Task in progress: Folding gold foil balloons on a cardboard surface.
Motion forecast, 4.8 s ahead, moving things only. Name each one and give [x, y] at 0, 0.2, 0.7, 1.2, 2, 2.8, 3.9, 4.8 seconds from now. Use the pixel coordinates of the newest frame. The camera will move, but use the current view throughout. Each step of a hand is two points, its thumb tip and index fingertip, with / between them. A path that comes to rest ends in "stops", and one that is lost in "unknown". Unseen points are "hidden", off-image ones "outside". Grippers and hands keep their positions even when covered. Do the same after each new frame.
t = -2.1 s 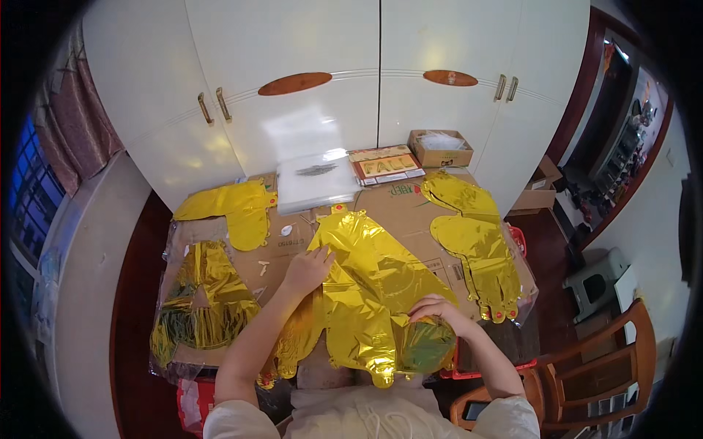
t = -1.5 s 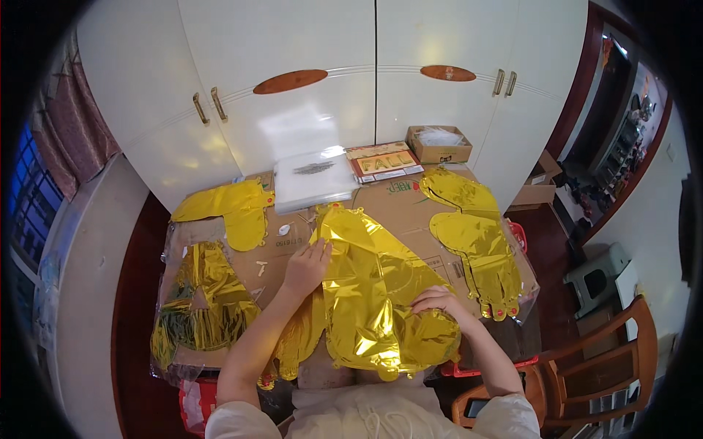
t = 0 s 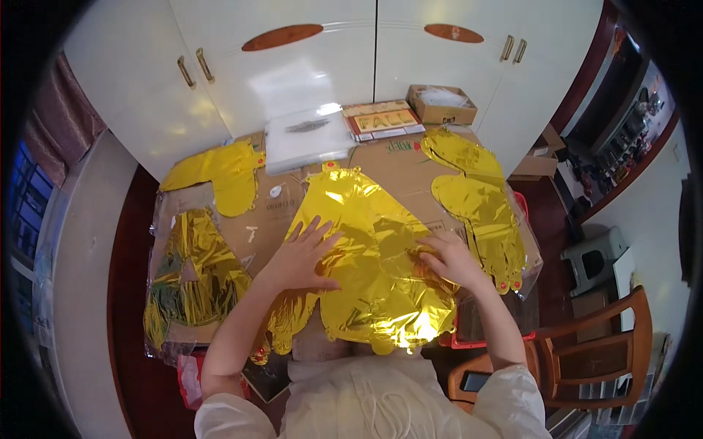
left hand: [338, 282]/[337, 233] [345, 303]/[350, 254] [349, 310]/[357, 265] [351, 307]/[360, 265] unknown
right hand: [426, 255]/[421, 241] [430, 266]/[433, 252] [436, 324]/[430, 324] [416, 245]/[431, 228] [382, 245]/[377, 222] [376, 256]/[368, 227] [372, 252]/[367, 223] [384, 269]/[372, 209]

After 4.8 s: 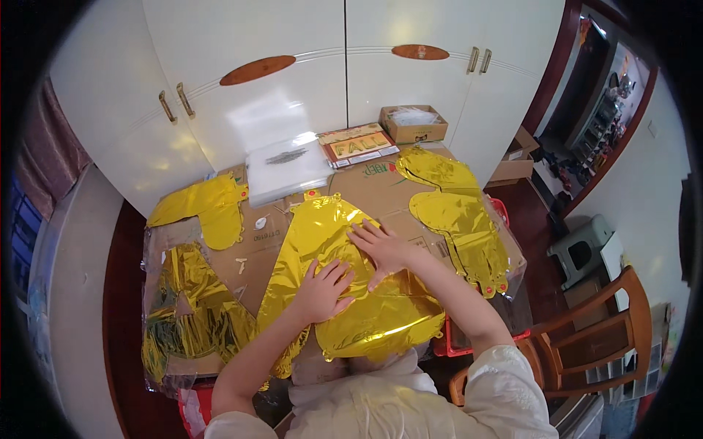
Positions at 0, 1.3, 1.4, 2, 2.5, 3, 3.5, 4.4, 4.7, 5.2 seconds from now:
left hand: [351, 300]/[351, 274] [352, 322]/[348, 272] [351, 325]/[348, 272] [335, 305]/[348, 272] [338, 313]/[350, 271] [349, 308]/[355, 275] [354, 326]/[368, 305] [362, 330]/[371, 299] unknown
right hand: [372, 289]/[355, 233] [404, 342]/[409, 330] [401, 346]/[404, 335] [374, 363]/[369, 345] [360, 370]/[350, 347] [386, 335]/[381, 317] [380, 335]/[374, 319] [397, 341]/[392, 339] [377, 340]/[371, 352] [386, 368]/[384, 373]

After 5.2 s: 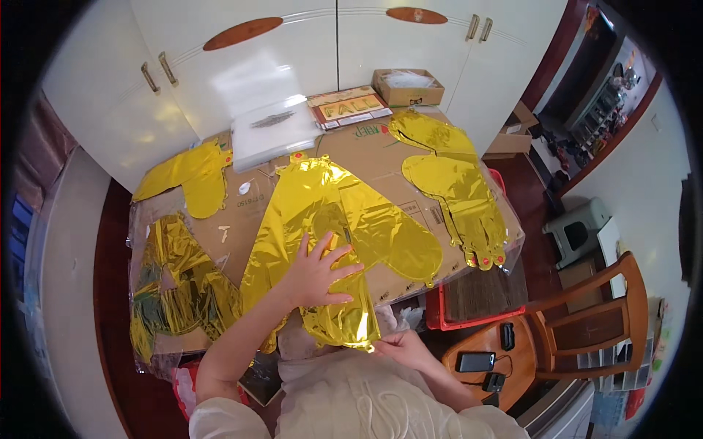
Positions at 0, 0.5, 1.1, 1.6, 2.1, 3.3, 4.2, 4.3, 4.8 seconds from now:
gold foil letter balloon bundle: [331, 244] [330, 246] [322, 243] [320, 230] [310, 215] [316, 214] [315, 216] [314, 214] [316, 223]
left hand: [351, 300]/[359, 267] [334, 260]/[332, 230] [288, 210]/[276, 200] [283, 192]/[271, 187] [277, 183]/[263, 170] [332, 198]/[331, 184] [325, 188]/[326, 169] [322, 186]/[318, 165] [279, 229]/[270, 203]
right hand: [377, 341]/[375, 346] [375, 212]/[384, 192] [327, 187]/[332, 173] [323, 166]/[327, 156] [320, 152]/[322, 137] [341, 216]/[333, 205] [347, 222]/[341, 220] [346, 216]/[338, 209] [351, 213]/[348, 193]

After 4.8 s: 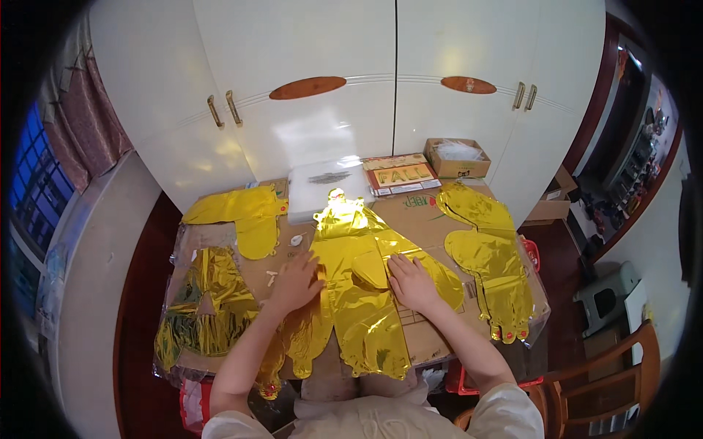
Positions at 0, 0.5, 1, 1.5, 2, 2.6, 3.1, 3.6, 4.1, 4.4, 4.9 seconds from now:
left hand: [323, 283]/[318, 257] [350, 297]/[348, 266] [345, 309]/[342, 272] [349, 378]/[344, 347] [350, 373]/[347, 342] [365, 367]/[359, 323] [397, 364]/[395, 322] [396, 336]/[398, 305] [392, 333]/[399, 305] [387, 327]/[388, 299] [304, 343]/[283, 315]
right hand: [392, 278]/[392, 259] [394, 280]/[395, 261] [403, 292]/[401, 270] [403, 378]/[402, 348] [404, 363]/[402, 340] [404, 352]/[400, 330] [404, 352]/[398, 332] [401, 359]/[396, 336] [407, 378]/[399, 362] [408, 336]/[403, 318] [376, 300]/[368, 277]

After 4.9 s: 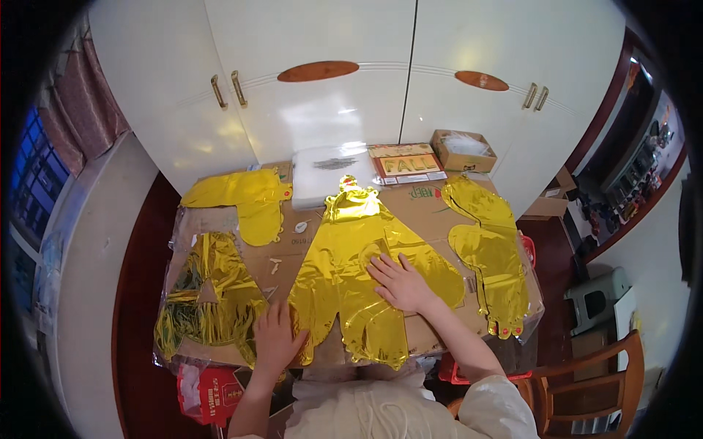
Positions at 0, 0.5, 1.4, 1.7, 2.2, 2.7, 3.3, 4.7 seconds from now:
gold foil letter balloon bundle: [362, 274] [364, 277] [371, 275] [381, 272] [381, 275] [379, 273] [376, 275] [381, 283]
left hand: [306, 332]/[286, 303] [305, 329]/[282, 310] [313, 314]/[309, 311] [369, 311]/[360, 308] [358, 279]/[360, 275] [327, 243]/[339, 240] [323, 236]/[327, 239] [353, 286]/[337, 251]

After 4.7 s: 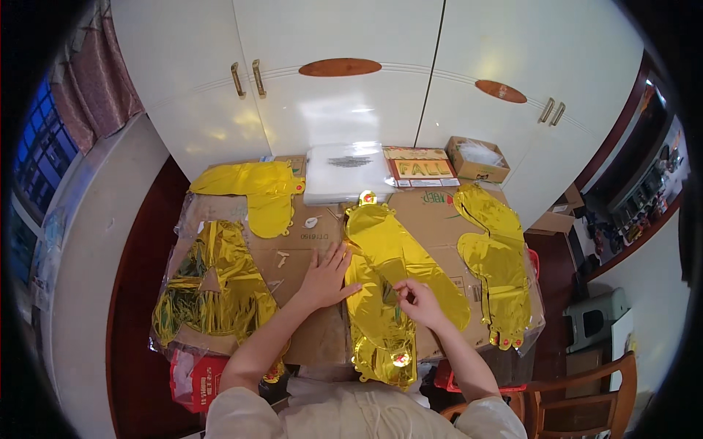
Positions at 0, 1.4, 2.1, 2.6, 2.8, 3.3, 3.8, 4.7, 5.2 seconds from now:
left hand: [359, 286]/[345, 250] [352, 260]/[343, 230] [366, 271]/[353, 235] [362, 270]/[346, 233] [361, 268]/[346, 232] [357, 263]/[344, 225] [359, 268]/[348, 226] [366, 306]/[370, 264] [373, 304]/[379, 262]

